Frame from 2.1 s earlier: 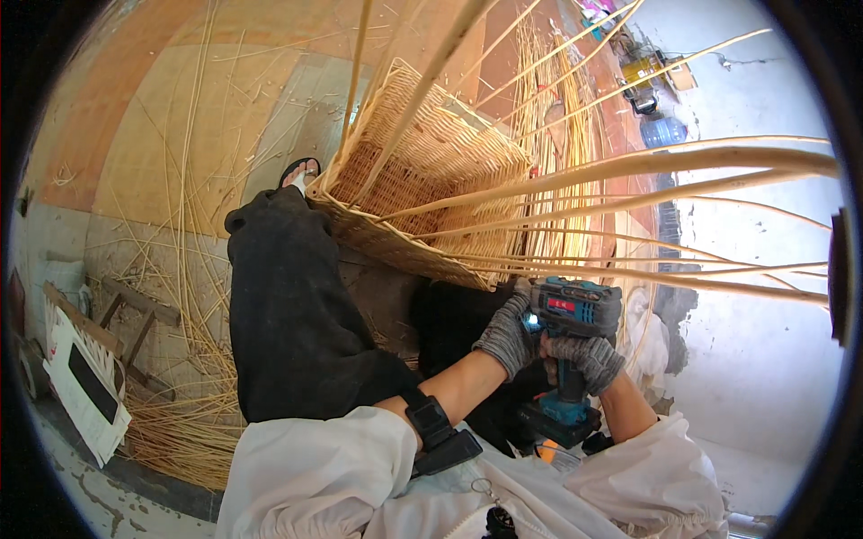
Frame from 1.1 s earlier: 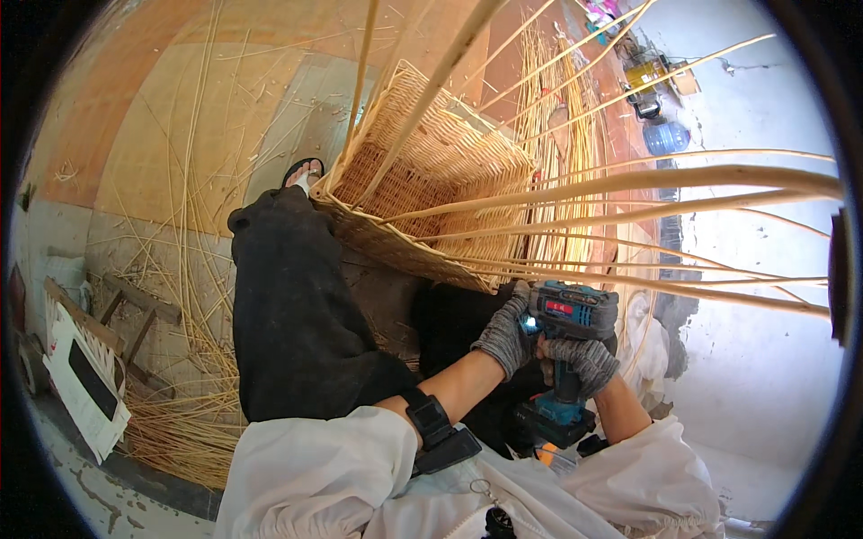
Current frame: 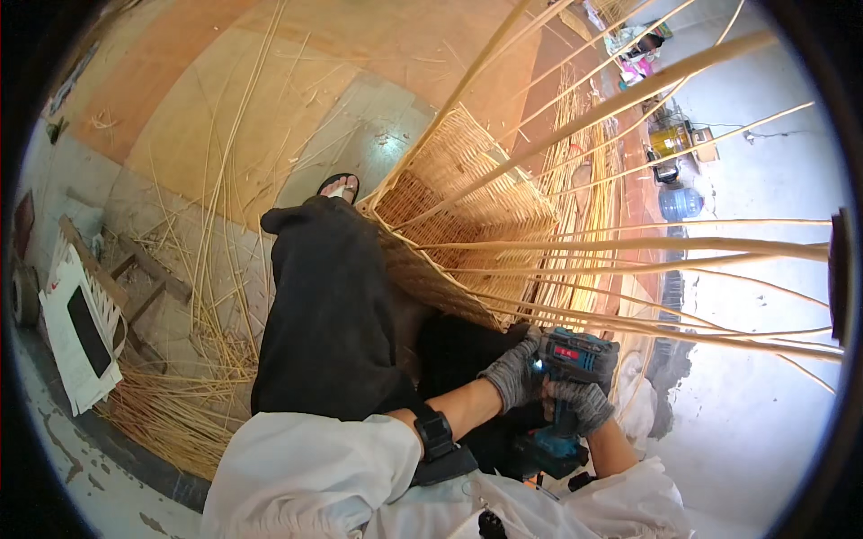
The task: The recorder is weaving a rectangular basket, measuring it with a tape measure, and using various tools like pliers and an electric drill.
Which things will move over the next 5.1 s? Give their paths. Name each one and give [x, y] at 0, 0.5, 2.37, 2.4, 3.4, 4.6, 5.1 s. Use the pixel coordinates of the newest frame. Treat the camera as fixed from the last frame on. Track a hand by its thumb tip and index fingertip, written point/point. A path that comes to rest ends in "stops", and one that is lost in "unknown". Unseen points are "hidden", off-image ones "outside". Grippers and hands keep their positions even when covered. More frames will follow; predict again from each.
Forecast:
teal cordless drill: [574, 375] [585, 457] [576, 449] [573, 450] [546, 406] [549, 385] [545, 393]
left hand: [535, 331]/[566, 343] [564, 408]/[576, 416] [546, 402]/[561, 412] [541, 401]/[558, 410] [479, 369]/[524, 374] [476, 350]/[523, 349] [474, 357]/[520, 357]
right hand: [542, 391]/[542, 377] [553, 476]/[565, 446] [553, 484]/[547, 434] [554, 482]/[546, 434] [512, 442]/[517, 404] [521, 422]/[517, 380] [514, 421]/[516, 384]

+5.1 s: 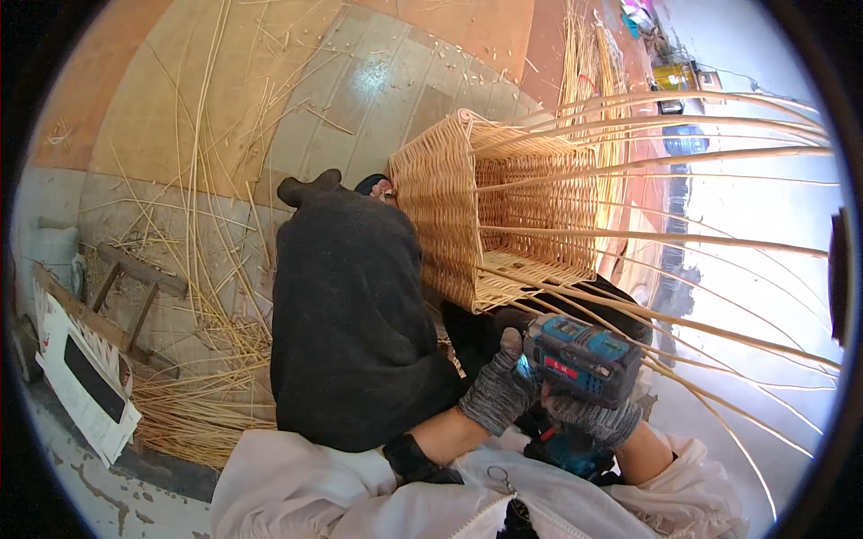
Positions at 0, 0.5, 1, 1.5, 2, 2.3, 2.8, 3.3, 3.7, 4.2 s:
right hand: [546, 399]/[547, 359] [547, 393]/[548, 366] [550, 398]/[546, 357] [552, 393]/[553, 357] [545, 402]/[543, 360] [542, 399]/[537, 358] [540, 399]/[531, 353] [539, 402]/[532, 355] [538, 393]/[529, 349] [535, 394]/[524, 346]

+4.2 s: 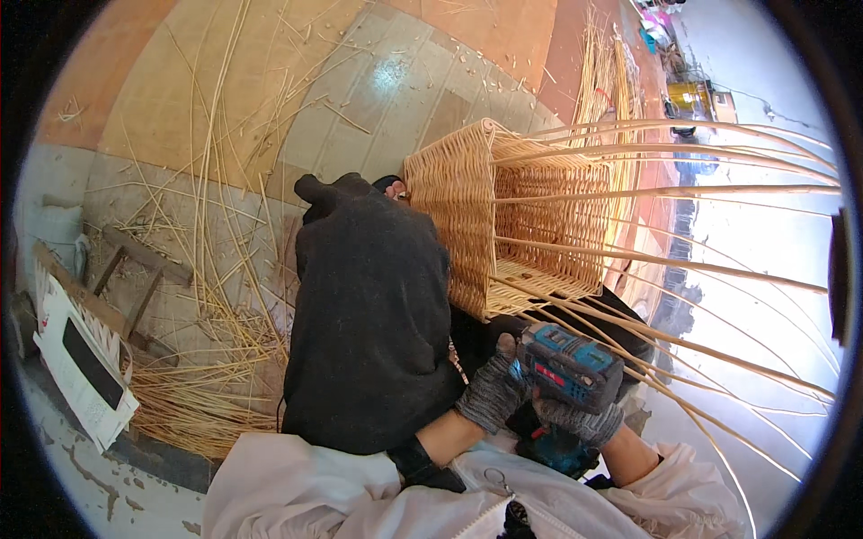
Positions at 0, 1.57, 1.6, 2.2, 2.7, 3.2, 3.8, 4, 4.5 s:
teal cordless drill: [566, 376] [616, 449] [616, 449] [608, 393] [590, 383] [593, 378] stops
left hand: [496, 338]/[543, 333] [591, 410]/[595, 433] [593, 411]/[596, 434] [572, 338]/[595, 361] [543, 334]/[570, 346] [545, 331]/[573, 345] [545, 327]/[570, 330] stops
right hand: [537, 405]/[529, 358] [587, 472]/[600, 437] [588, 472]/[600, 438] [588, 411]/[584, 385] [565, 407]/[568, 372] [568, 403]/[564, 378] [566, 395]/[570, 355] [566, 401]/[572, 369] [560, 394]/[561, 380]

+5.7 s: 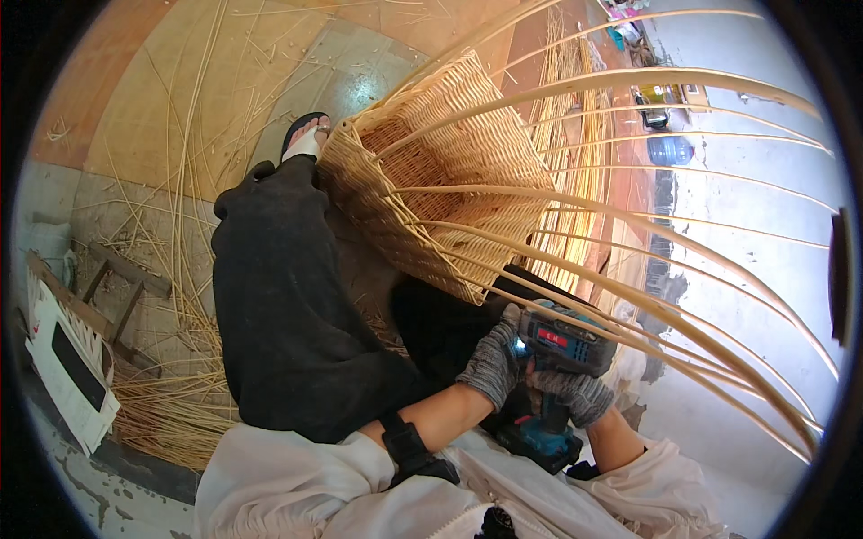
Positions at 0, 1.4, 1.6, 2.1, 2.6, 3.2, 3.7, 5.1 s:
teal cordless drill: [562, 354] [557, 352] [558, 352] [557, 352] [621, 412] [626, 418] [540, 471] [541, 437]
left hand: [512, 311]/[528, 312] [509, 309]/[524, 310] [508, 309]/[522, 311] [507, 303]/[536, 310] [587, 368]/[607, 384] [679, 415]/[664, 418] [506, 287]/[491, 281] [375, 310]/[362, 298]
right hand: [529, 383]/[533, 352] [523, 382]/[526, 353] [522, 380]/[526, 354] [526, 377]/[526, 366] [583, 444]/[589, 412] [632, 466]/[646, 432] [540, 472]/[537, 479] [495, 348]/[495, 352]

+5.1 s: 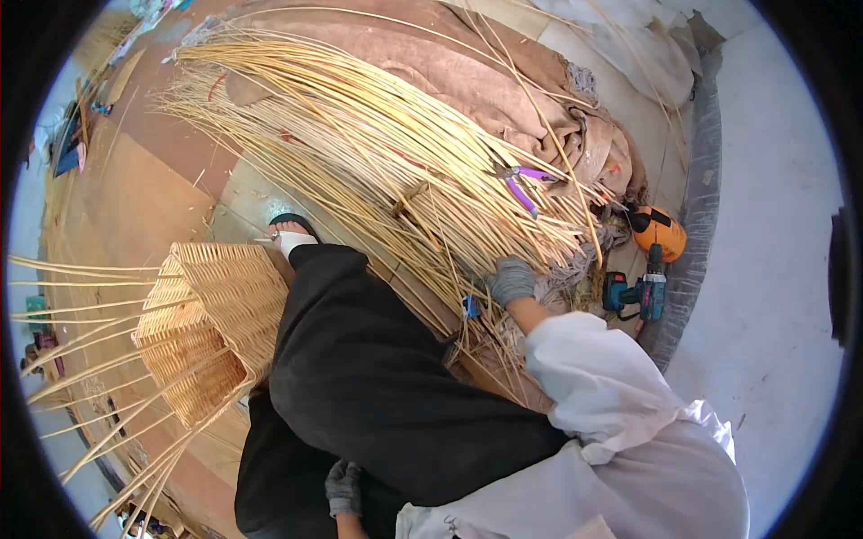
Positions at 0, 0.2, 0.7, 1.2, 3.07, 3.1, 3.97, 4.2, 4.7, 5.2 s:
left hand: [352, 469]/[346, 464] [353, 469]/[350, 463] [356, 469]/[354, 465] [358, 470]/[357, 464] outside/[320, 527] [358, 538]/[321, 524] [351, 526]/[351, 513] outside outside/[482, 522] [412, 493]/[419, 485]
right hand: [491, 274]/[499, 268] [496, 256]/[504, 246] [488, 250]/[498, 233] [501, 242]/[505, 241] [493, 278]/[502, 271] [493, 279]/[501, 271] [623, 177]/[614, 157] [790, 242]/[791, 227] unknown

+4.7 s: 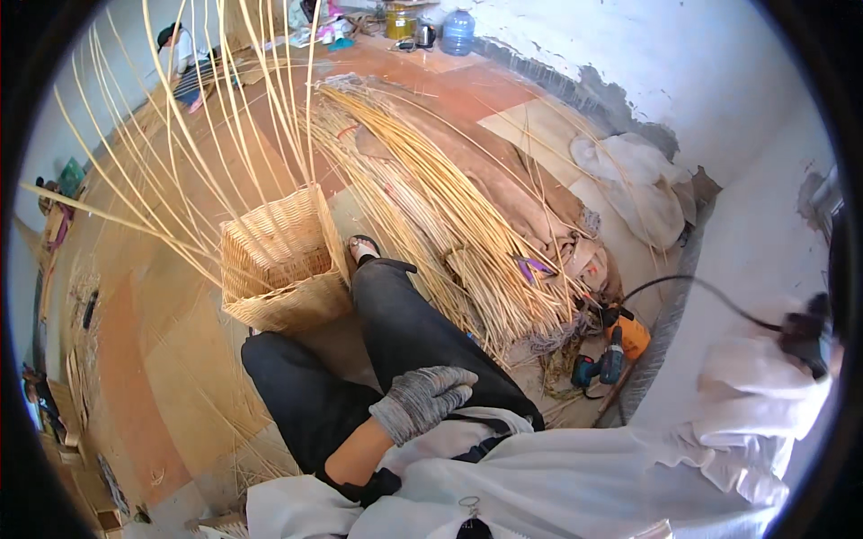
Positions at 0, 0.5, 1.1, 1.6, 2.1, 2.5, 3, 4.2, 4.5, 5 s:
purple-handled pliers: [529, 265] [529, 265] [529, 265] [529, 265] [550, 287] [493, 310] [488, 314] [476, 321] [474, 317] [538, 290]
small bunch of wicker rods: hidden [476, 210] [498, 196] [403, 193] [400, 203] [421, 227] [415, 215] [389, 198] [377, 216] [377, 220]
left hand: [464, 396]/[466, 384] [426, 343]/[428, 351] [466, 278]/[458, 281] [428, 236]/[428, 233] [423, 227]/[420, 225] [429, 229]/[425, 222] [431, 238]/[416, 209] [417, 233]/[416, 225] [397, 239]/[383, 215] [393, 239]/[384, 223]
right hand: [713, 252]/[714, 242] [436, 300]/[426, 302] [483, 248]/[475, 255] [508, 281]/[516, 272] [540, 295]/[544, 294] [496, 334]/[496, 329] [490, 337]/[490, 333] [474, 342]/[475, 336] [474, 341]/[476, 333] [531, 310]/[534, 307]

